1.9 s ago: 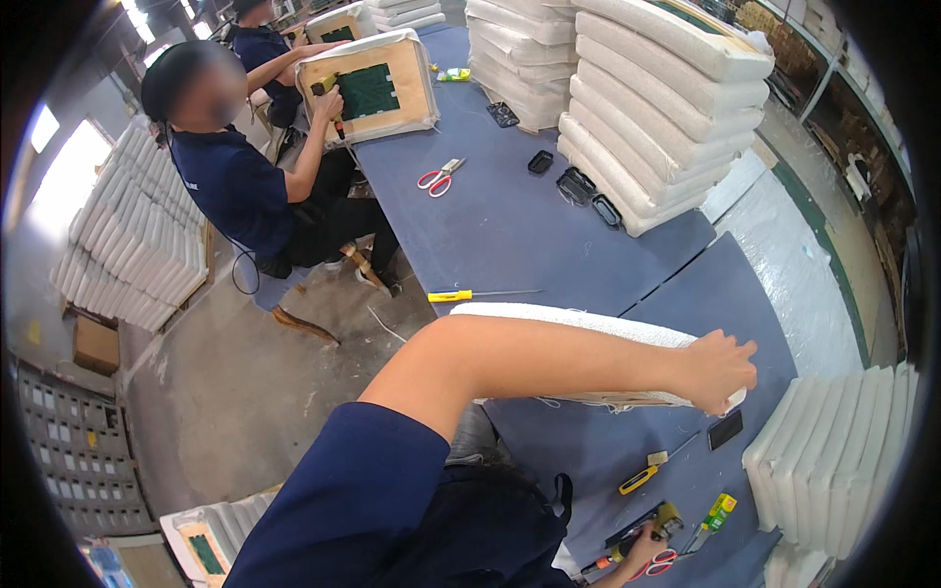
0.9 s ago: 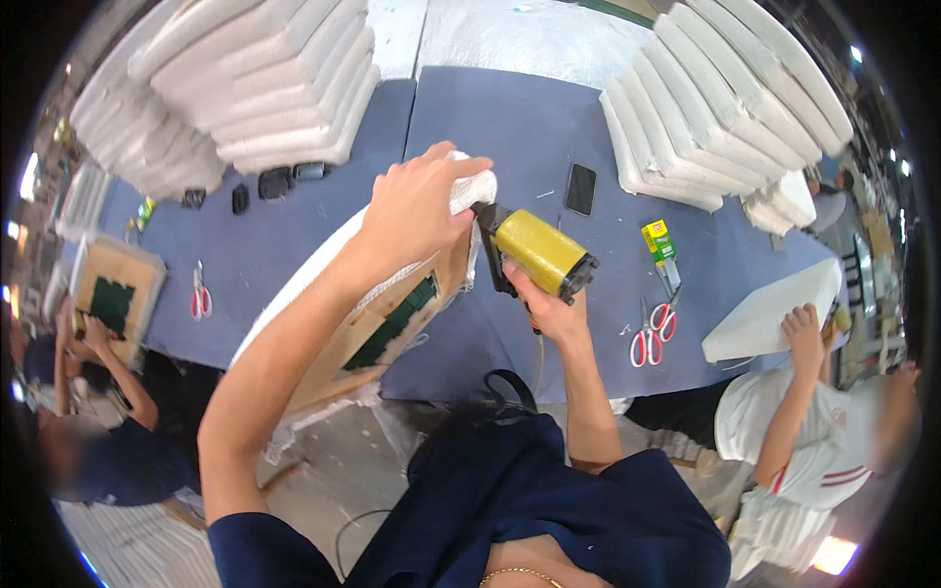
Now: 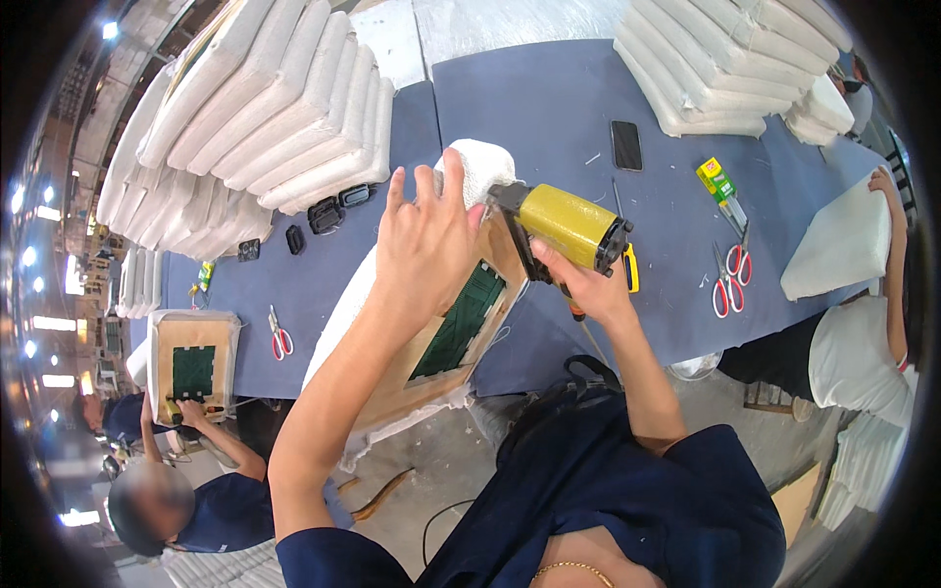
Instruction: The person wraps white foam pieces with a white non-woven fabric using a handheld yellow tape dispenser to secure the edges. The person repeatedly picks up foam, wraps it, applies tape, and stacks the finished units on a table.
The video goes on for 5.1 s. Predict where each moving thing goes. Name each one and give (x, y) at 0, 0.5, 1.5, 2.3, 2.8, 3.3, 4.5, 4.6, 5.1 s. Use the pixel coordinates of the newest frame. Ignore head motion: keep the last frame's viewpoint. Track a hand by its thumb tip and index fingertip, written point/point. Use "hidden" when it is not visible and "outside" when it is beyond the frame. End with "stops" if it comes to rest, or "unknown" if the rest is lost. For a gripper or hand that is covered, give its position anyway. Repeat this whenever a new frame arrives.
white fabric-covered seat cushion with wooden frame: (438, 294) (449, 298) (437, 302) (423, 325) (422, 322) (435, 320) (405, 331) (402, 338) (409, 375)
yellow pneumatic staple gun: (562, 229) (574, 275) (563, 302) (537, 353) (509, 368) (513, 393) (462, 426) (461, 428) (585, 340)
left hand: (475, 210)/(451, 154) (462, 238)/(463, 157) (461, 268)/(436, 207) (411, 256)/(420, 220) (428, 293)/(400, 242) (427, 332)/(423, 251) (408, 367)/(388, 308) (406, 370)/(385, 312) (425, 388)/(401, 340)
right hand: (532, 249)/(537, 227) (522, 289)/(527, 268) (518, 308)/(523, 289) (515, 346)/(518, 331) (496, 342)/(499, 327) (487, 375)/(488, 357) (469, 402)/(473, 388) (470, 404)/(473, 389) (591, 322)/(598, 306)

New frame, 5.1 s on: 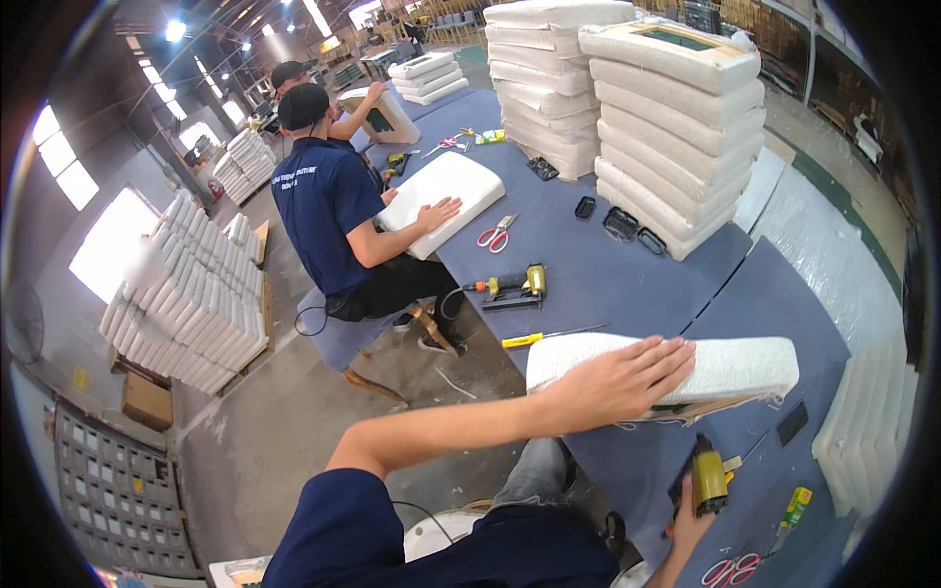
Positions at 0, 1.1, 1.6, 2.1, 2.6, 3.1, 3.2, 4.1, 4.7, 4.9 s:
white fabric-covered seat cushion with wooden frame: (662, 375) (672, 404) (669, 417) (668, 421) (665, 425) (669, 428) (665, 431) (738, 375) (752, 380) (747, 382)
yellow pneumatic staple gun: (704, 479) (706, 529) stops
left hand: (652, 391)/(691, 355) (673, 424)/(687, 386) (675, 442)/(689, 406) (676, 450)/(691, 413) (675, 447)/(689, 413) (603, 486)/(608, 433) (550, 440)/(560, 408) (670, 445)/(694, 372) (663, 434)/(701, 392) (669, 430)/(703, 398)
right hand: (692, 481)/(701, 479) (696, 440)/(710, 402) (712, 446)/(711, 413) (745, 442)/(749, 409) (780, 405)/(791, 388) (793, 404)/(788, 395) (800, 410)/(787, 394) (746, 329)/(734, 332) (713, 405)/(711, 391) (752, 421)/(737, 416)

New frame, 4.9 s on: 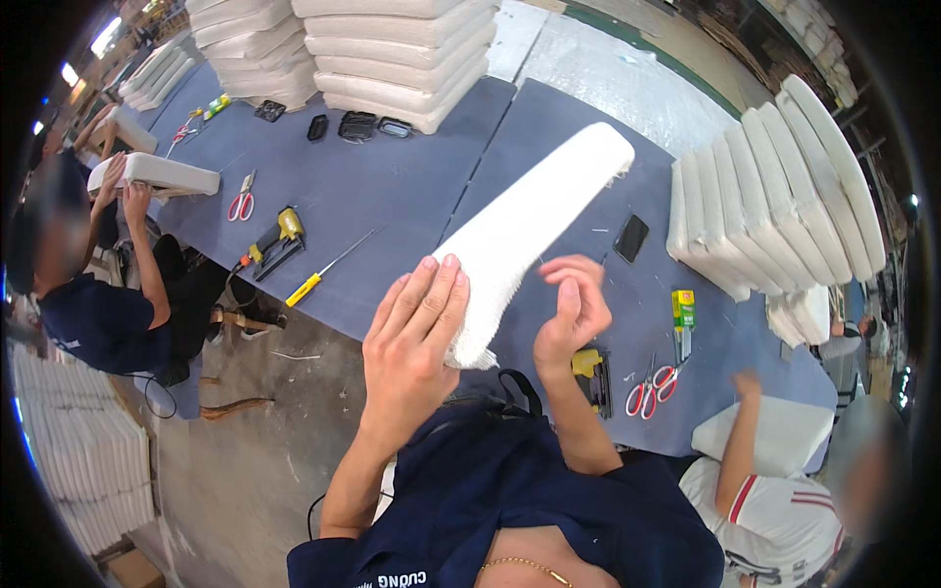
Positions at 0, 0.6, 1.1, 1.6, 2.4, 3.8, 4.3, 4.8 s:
white fabric-covered seat cushion with wooden frame: (518, 235) (496, 230) (502, 213) (527, 289) (543, 248) (481, 194) (450, 207) (462, 206)
yellow pneumatic staple gun: (591, 376) (591, 376) (591, 376) (591, 376) (591, 376) (582, 357) (537, 249) (504, 247)
left hand: (447, 328)/(463, 278) (478, 203)/(478, 168) (469, 247)/(462, 183) (547, 377)/(577, 316) (517, 217)/(522, 189) (421, 184)/(425, 131) (435, 189)/(430, 131) (427, 212)/(444, 130)
right hand: (551, 275)/(531, 274) (508, 247)/(494, 257) (500, 260)/(478, 246) (583, 334)/(561, 312) (498, 284)/(490, 282) (569, 377)/(587, 366) (511, 259)/(517, 244) (469, 261)/(478, 238)

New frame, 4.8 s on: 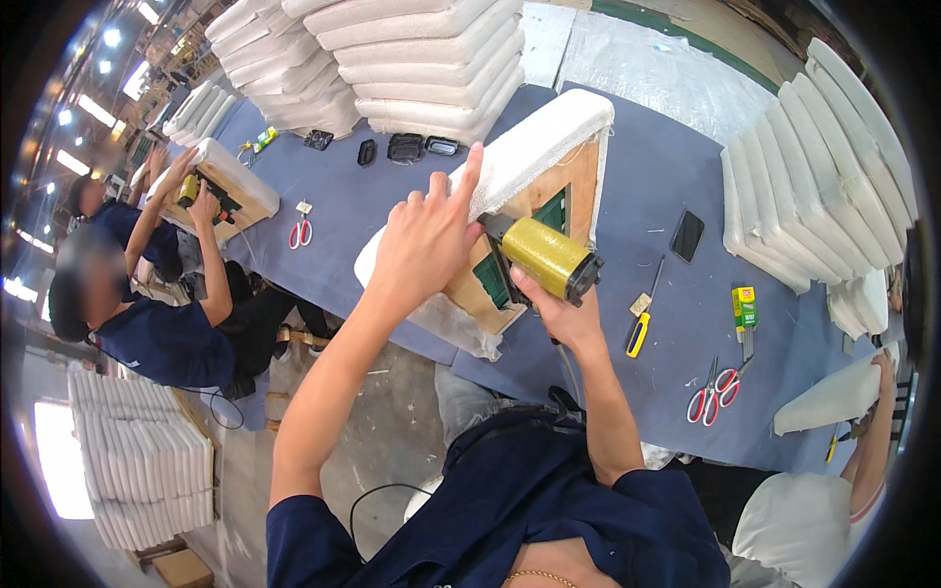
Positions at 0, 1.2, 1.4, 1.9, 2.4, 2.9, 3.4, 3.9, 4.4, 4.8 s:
white fabric-covered seat cushion with wooden frame: (500, 220) (569, 282) (576, 283) (569, 284) (564, 285) (564, 277) (570, 284) (564, 292) (570, 267) (513, 223)
yellow pneumatic staple gun: (540, 259) (659, 386) stops
left hand: (467, 229)/(471, 149) (559, 374)/(571, 330) (561, 376)/(574, 334) (570, 377)/(580, 336) (521, 368)/(484, 359) (493, 367)/(471, 323) (482, 365)/(482, 326) (480, 357)/(483, 332) (480, 355)/(474, 332) (457, 350)/(444, 344)
right hand: (510, 274)/(520, 251) (672, 321)/(687, 302) (697, 211)/(721, 134) (607, 224)/(604, 213) (595, 164)/(600, 172) (576, 153)/(578, 159) (583, 149)/(589, 156) (566, 139)/(576, 145) (563, 156)/(569, 151) (513, 135)/(518, 141)

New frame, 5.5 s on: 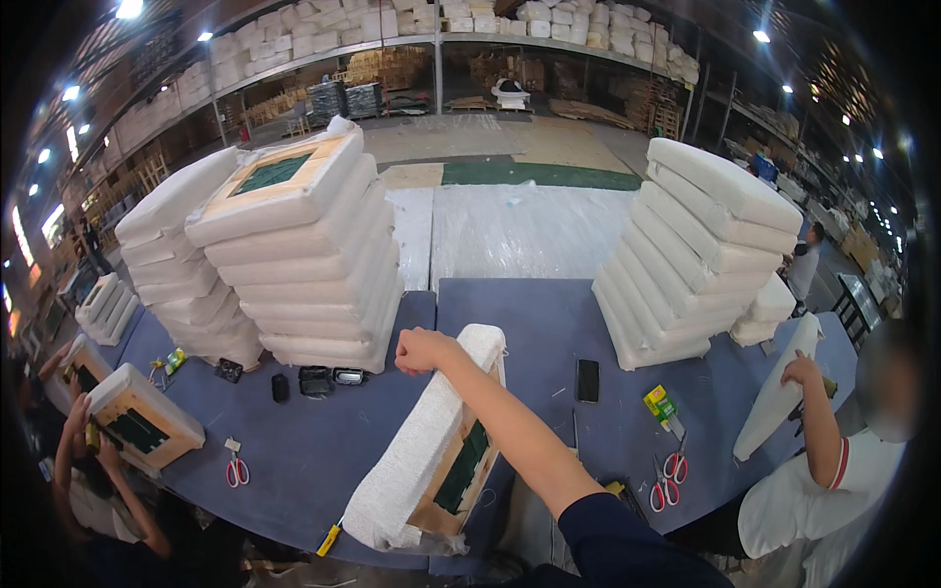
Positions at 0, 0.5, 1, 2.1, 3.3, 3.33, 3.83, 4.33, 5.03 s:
white fabric-covered seat cushion with wooden frame: (434, 448) (445, 450) (443, 452) (444, 448) (461, 470) (479, 470) (512, 462) (510, 405) (506, 434)
left hand: (424, 553)/(410, 551) (427, 560)/(415, 558) (405, 575)/(396, 573) (425, 565)/(379, 553) (470, 566)/(415, 518) (479, 569)/(427, 522) (513, 560)/(464, 524) (510, 499)/(477, 447) (508, 512)/(510, 460)
right hand: (404, 364)/(412, 370) (417, 364)/(424, 371) (416, 362)/(425, 369) (416, 360)/(423, 366) (516, 305)/(515, 298) (538, 308)/(537, 301) (575, 346)/(554, 339) (486, 441)/(475, 434) (521, 496)/(520, 487)

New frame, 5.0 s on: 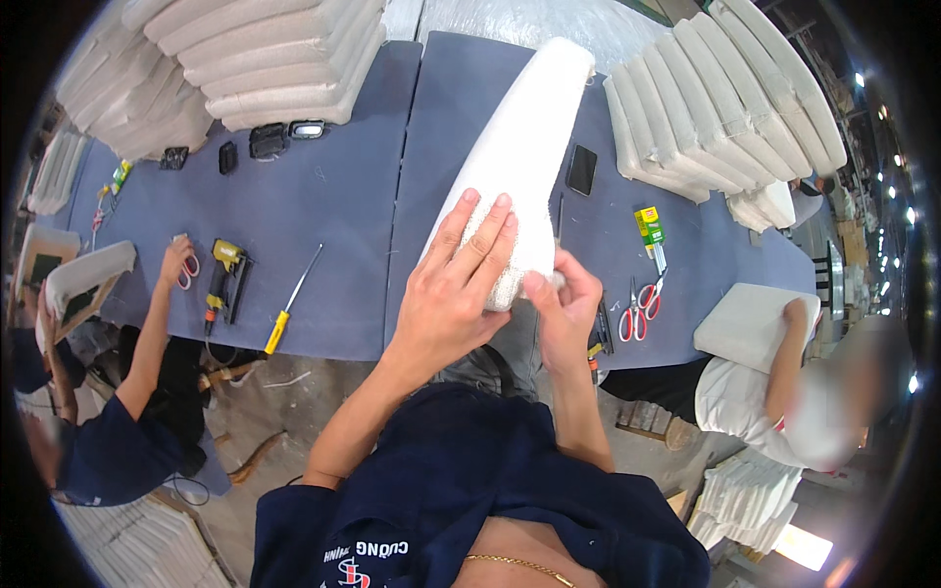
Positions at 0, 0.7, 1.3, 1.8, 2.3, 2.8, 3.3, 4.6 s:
white fabric-covered seat cushion with wooden frame: (512, 184) (505, 195) (488, 191) (470, 180) (452, 169) (409, 156) (407, 157) (461, 148)
yellow pneumatic staple gun: (600, 335) (600, 335) (600, 335) (600, 335) (600, 335) (586, 311) (614, 307) (563, 263)
left hand: (493, 298)/(515, 220) (490, 302)/(515, 236) (454, 295)/(476, 244) (469, 291)/(430, 210) (441, 258)/(410, 191) (378, 219)/(349, 160) (389, 222)/(364, 160) (423, 251)/(399, 179)
right hand: (520, 278)/(518, 264) (526, 288)/(522, 271) (496, 291)/(473, 259) (491, 296)/(465, 266) (450, 284)/(439, 278) (578, 340)/(602, 317) (607, 316)/(614, 305) (544, 290)/(550, 267)

